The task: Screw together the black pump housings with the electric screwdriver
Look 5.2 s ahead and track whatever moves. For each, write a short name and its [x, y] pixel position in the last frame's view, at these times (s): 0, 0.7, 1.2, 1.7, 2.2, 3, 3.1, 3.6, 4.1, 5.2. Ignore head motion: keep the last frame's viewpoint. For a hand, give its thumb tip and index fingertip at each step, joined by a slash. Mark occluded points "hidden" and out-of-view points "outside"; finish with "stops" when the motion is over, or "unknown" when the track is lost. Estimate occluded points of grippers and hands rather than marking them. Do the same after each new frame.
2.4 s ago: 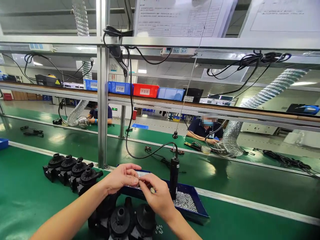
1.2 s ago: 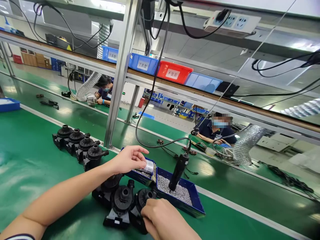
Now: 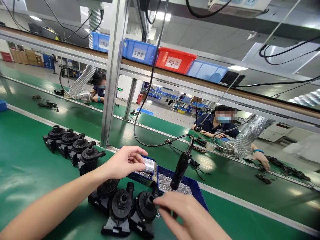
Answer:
left hand: [147, 170]/[147, 158] [142, 164]/[144, 159] [141, 163]/[143, 157] [140, 164]/[143, 157] [150, 179]/[151, 157] [122, 164]/[132, 158] [123, 164]/[134, 158] [123, 164]/[134, 162] [142, 159]/[140, 151] [115, 189]/[127, 183]
right hand: [163, 206]/[154, 210] [159, 193]/[146, 185] [151, 188]/[142, 175] [156, 179]/[148, 170] [149, 175]/[145, 174] [134, 198]/[139, 206] [134, 195]/[140, 207] [140, 192]/[139, 198] [147, 166]/[144, 165] [123, 211]/[124, 222]

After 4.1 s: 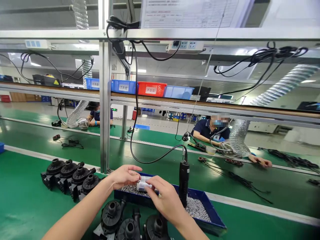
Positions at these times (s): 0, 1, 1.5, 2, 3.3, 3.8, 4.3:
black pump housing: [130, 231] outside outside outside [126, 233] stops
left hand: [142, 179]/[141, 171] [119, 219]/[132, 210] [113, 226]/[126, 217] [113, 218]/[125, 216] [125, 192]/[130, 183] [125, 190]/[130, 180] [125, 193]/[137, 175]
right hand: [148, 186]/[145, 186] outside [130, 236]/outside outside unknown

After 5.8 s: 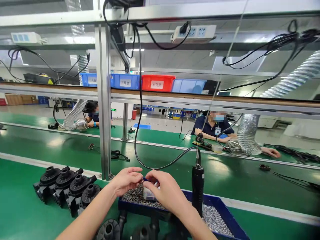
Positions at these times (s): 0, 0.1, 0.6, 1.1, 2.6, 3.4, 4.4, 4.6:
black pump housing: [109, 231] [109, 231] [109, 231] [109, 231] outside hidden outside outside
right hand: [145, 185]/[145, 186] [145, 182]/[143, 181] [141, 179]/[139, 181] [142, 191]/[141, 199] outside [117, 239]/[112, 237] outside/[113, 239] outside/[116, 238]

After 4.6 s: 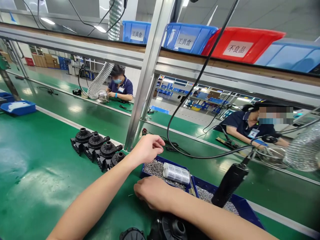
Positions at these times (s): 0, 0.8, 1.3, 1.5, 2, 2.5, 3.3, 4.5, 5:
black pump housing: [133, 236] [133, 236] [133, 236] [133, 236] [126, 221] [160, 197] stops
black pump housing: [118, 159] [118, 159] [118, 159] [118, 159] [118, 159] [118, 161] [119, 164] [126, 175] [126, 175]
left hand: [161, 150]/[164, 148] [160, 150]/[163, 148] [161, 152]/[164, 150] [161, 152]/[164, 150] [159, 154]/[161, 149] [185, 167]/[169, 153] [117, 150]/[126, 147] [121, 153]/[132, 150] [128, 147]/[136, 143]
right hand: [146, 202]/[139, 197] [148, 202]/[137, 200] [151, 228]/[130, 211] [149, 230]/[131, 211] [118, 233]/[121, 225] [172, 168]/[174, 166] [152, 179]/[147, 180] [157, 172]/[153, 167] [152, 173]/[150, 168]

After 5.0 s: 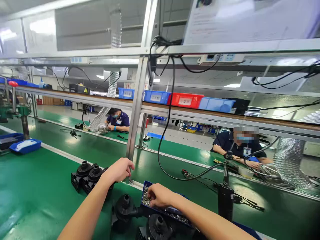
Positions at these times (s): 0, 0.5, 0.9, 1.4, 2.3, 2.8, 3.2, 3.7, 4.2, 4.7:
left hand: [126, 177]/[133, 172] [119, 191]/[118, 187] [118, 203]/[116, 187] [122, 206]/[120, 189] [121, 198]/[116, 188] [123, 212]/[130, 198] [126, 215]/[129, 199] [125, 218]/[132, 203] [127, 215]/[131, 203] [120, 203]/[118, 196]
right hand: [152, 208]/[149, 202] [148, 196]/[150, 197] [154, 192]/[151, 194] [145, 190]/[147, 193] [132, 194]/[128, 197] [141, 198]/[130, 191] [134, 200]/[123, 197] [136, 205]/[121, 184] [135, 206]/[122, 188] [139, 203]/[125, 188]

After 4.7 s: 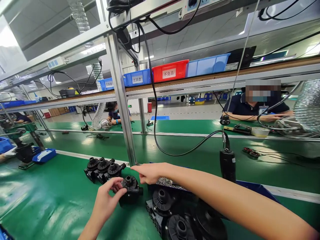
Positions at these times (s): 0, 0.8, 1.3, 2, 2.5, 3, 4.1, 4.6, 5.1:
black pump housing: [129, 188] [127, 212] [127, 216] hidden hidden hidden hidden hidden hidden
black pump housing: [114, 171] [114, 171] [114, 171] [114, 171] [119, 184] [134, 194] [144, 199] stops
left hand: [126, 187]/[124, 181] [120, 228]/[128, 180] [108, 237]/[127, 179] [119, 180]/[117, 169] [120, 179]/[119, 165] [134, 205]/[132, 176] [134, 193]/[138, 179] [130, 185]/[131, 179] [124, 181]/[121, 176]
right hand: [145, 183]/[131, 174] [139, 193]/[129, 190] [139, 207]/[125, 194] [149, 198]/[145, 196] [156, 203]/[154, 206] [151, 192]/[150, 193] [158, 182]/[158, 178] [149, 167]/[151, 166] [128, 181]/[126, 185]

